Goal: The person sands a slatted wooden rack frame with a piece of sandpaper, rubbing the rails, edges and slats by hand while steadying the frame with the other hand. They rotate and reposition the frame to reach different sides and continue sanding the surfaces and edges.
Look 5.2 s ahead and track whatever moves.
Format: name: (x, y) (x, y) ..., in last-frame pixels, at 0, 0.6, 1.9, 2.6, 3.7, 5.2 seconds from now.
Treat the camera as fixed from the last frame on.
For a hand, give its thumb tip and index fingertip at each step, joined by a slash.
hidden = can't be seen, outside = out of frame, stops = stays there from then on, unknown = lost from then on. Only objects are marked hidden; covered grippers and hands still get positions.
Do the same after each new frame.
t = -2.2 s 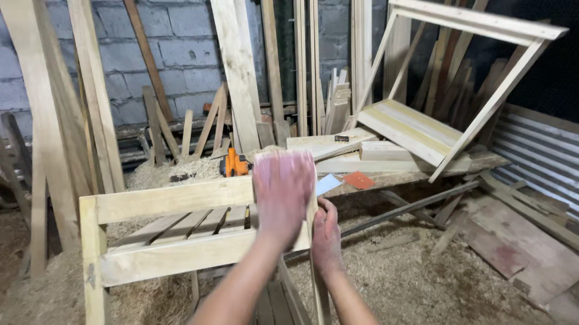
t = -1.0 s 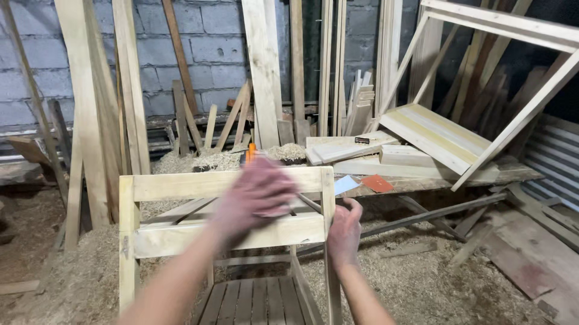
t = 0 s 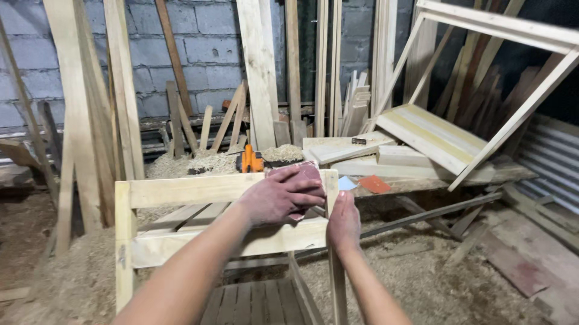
maroon sandpaper piece: (299, 185) (268, 186) (204, 184) (250, 192) (183, 197) (296, 174)
slatted wooden rack frame: (231, 242) (228, 240) (236, 238) (238, 237) (242, 237) (241, 240)
left hand: (296, 220)/(312, 204) (257, 228)/(272, 218) (187, 204)/(233, 199) (255, 210)/(270, 202) (184, 228)/(205, 217) (308, 203)/(332, 180)
right hand: (340, 193)/(337, 194) (325, 196)/(335, 195) (329, 197)/(341, 193) (330, 195)/(342, 192) (333, 195)/(346, 194) (338, 197)/(350, 197)

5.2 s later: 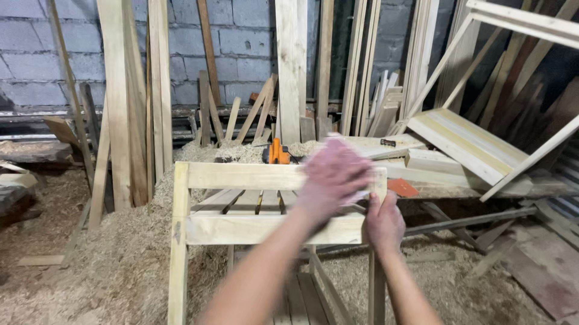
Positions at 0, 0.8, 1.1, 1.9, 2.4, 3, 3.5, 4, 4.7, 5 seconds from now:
maroon sandpaper piece: (337, 169) (316, 173) (191, 170) (318, 183) (321, 183) (332, 165) (330, 196) (340, 235) (369, 212) (349, 217)
slatted wooden rack frame: (276, 229) (272, 228) (273, 228) (267, 229) (263, 228) (262, 226) (262, 221) (275, 224) stops
left hand: (348, 199)/(373, 178) (319, 197)/(334, 189) (232, 184)/(232, 151) (317, 195)/(326, 170) (323, 189)/(328, 160) (353, 200)/(353, 164) (348, 213)/(353, 182) (330, 216)/(340, 220) (357, 233)/(342, 200) (325, 209)/(313, 186)
right hand: (374, 195)/(384, 197) (375, 194)/(376, 195) (368, 193)/(372, 193) (369, 194)/(367, 196) (371, 196)/(355, 196) (376, 197)/(354, 197) (369, 203)/(350, 196) (329, 286)/(371, 240) (365, 227)/(399, 201) (348, 229)/(409, 197)

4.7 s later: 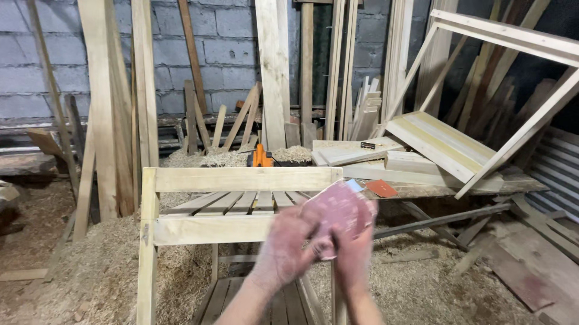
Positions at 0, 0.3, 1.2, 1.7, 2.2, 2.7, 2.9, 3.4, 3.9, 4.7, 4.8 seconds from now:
maroon sandpaper piece: (337, 215) (319, 220) (342, 215) (343, 222) (348, 218) (336, 164) (322, 191) (221, 188) (311, 192) (273, 190) (231, 182)
left hand: (324, 235)/(311, 204) (297, 213)/(286, 192) (194, 224)/(196, 206) (194, 223)/(194, 209) (194, 221)/(194, 208) (198, 219)/(198, 206) (198, 221)/(198, 209) (189, 223)/(182, 194) (187, 220)/(184, 199) (181, 221)/(178, 200) (180, 222)/(178, 202)
right hand: (332, 229)/(366, 203) (316, 231)/(373, 199) (338, 230)/(340, 198) (340, 236)/(330, 203) (341, 225)/(339, 198) (327, 190)/(322, 155) (325, 201)/(309, 171) (227, 209)/(204, 183) (293, 212)/(288, 178) (267, 204)/(246, 181) (221, 207)/(204, 179)

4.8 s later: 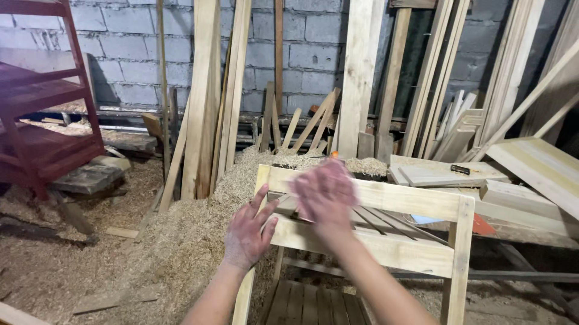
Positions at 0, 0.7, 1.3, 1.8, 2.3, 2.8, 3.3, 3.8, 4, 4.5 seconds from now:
maroon sandpaper piece: (326, 189) (320, 192) (299, 185) (291, 181) (278, 174) (279, 170) (279, 175) (290, 192) (293, 177) (295, 183)
slatted wooden rack frame: (355, 246) (354, 247) (362, 248) (365, 247) (366, 247) stops
left hand: (275, 220)/(275, 200) (276, 221)/(272, 198) (265, 223)/(256, 214) (267, 225)/(255, 221) (266, 232)/(259, 225) (264, 228)/(266, 222) (261, 230)/(267, 234) (265, 229)/(268, 231) stops
right hand: (310, 212)/(302, 181) (312, 207)/(295, 186) (294, 202)/(275, 184) (287, 203)/(271, 177) (273, 196)/(261, 169) (271, 181)/(264, 161) (270, 195)/(266, 179) (284, 209)/(274, 177) (291, 205)/(274, 176) (284, 206)/(280, 176)

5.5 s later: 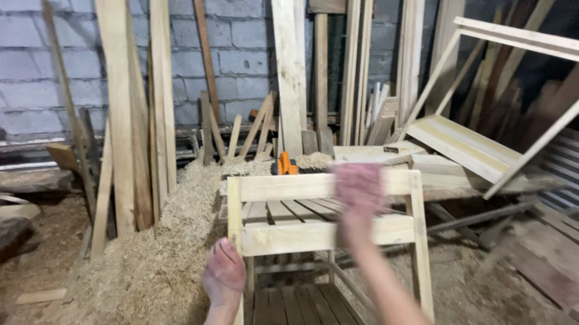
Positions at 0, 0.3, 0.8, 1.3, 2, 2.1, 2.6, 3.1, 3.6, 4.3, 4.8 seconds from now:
maroon sandpaper piece: (358, 186) (272, 185) (335, 199) (367, 216) (366, 224) (368, 222) (372, 222) (268, 226) (394, 243) (280, 250) (352, 243)
left hand: (226, 241)/(229, 245) (225, 242)/(229, 252) (231, 242)/(235, 252) (226, 242)/(231, 251) (227, 241)/(231, 247) (228, 241)/(232, 248) (224, 239)/(229, 247) (224, 240)/(228, 246) (222, 240)/(226, 250) (219, 240)/(223, 248) (234, 236)/(241, 242)
right hand: (342, 187)/(338, 171) (281, 202)/(256, 183) (323, 209)/(313, 183) (352, 226)/(341, 224) (347, 225)/(344, 218) (355, 221)/(352, 213) (362, 227)/(345, 215) (271, 237)/(254, 220) (399, 262)/(373, 243) (286, 274)/(265, 255) (356, 256)/(327, 254)

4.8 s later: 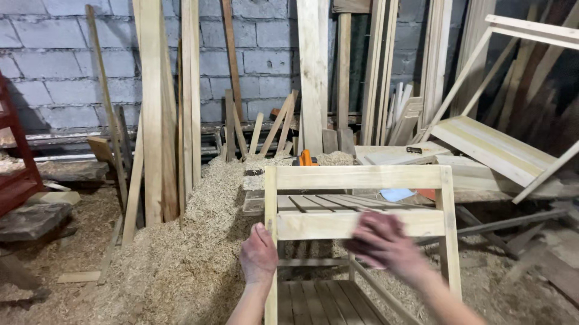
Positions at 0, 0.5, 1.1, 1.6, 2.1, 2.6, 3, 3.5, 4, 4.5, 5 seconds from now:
maroon sandpaper piece: (375, 238) (302, 286) (287, 204) (253, 234) (257, 268) (245, 218) (281, 171) (282, 174) (277, 183) (277, 184) (272, 225)
left hand: (260, 225)/(266, 232) (258, 257)/(263, 264) (223, 270)/(224, 274) (231, 237)/(240, 222) (241, 257)/(236, 238) (250, 247)/(247, 214) (289, 186)/(273, 158) (288, 193)/(273, 164) (286, 203)/(269, 174) (287, 200)/(272, 173) (285, 231)/(269, 208)
right hand: (378, 251)/(349, 248) (307, 291)/(297, 262) (286, 215)/(272, 183) (268, 221)/(274, 210) (280, 253)/(284, 242) (307, 212)/(321, 192) (301, 212)/(309, 185) (301, 212)/(308, 184) (299, 213)/(304, 185) (298, 213)/(301, 185) (297, 216)/(299, 189)

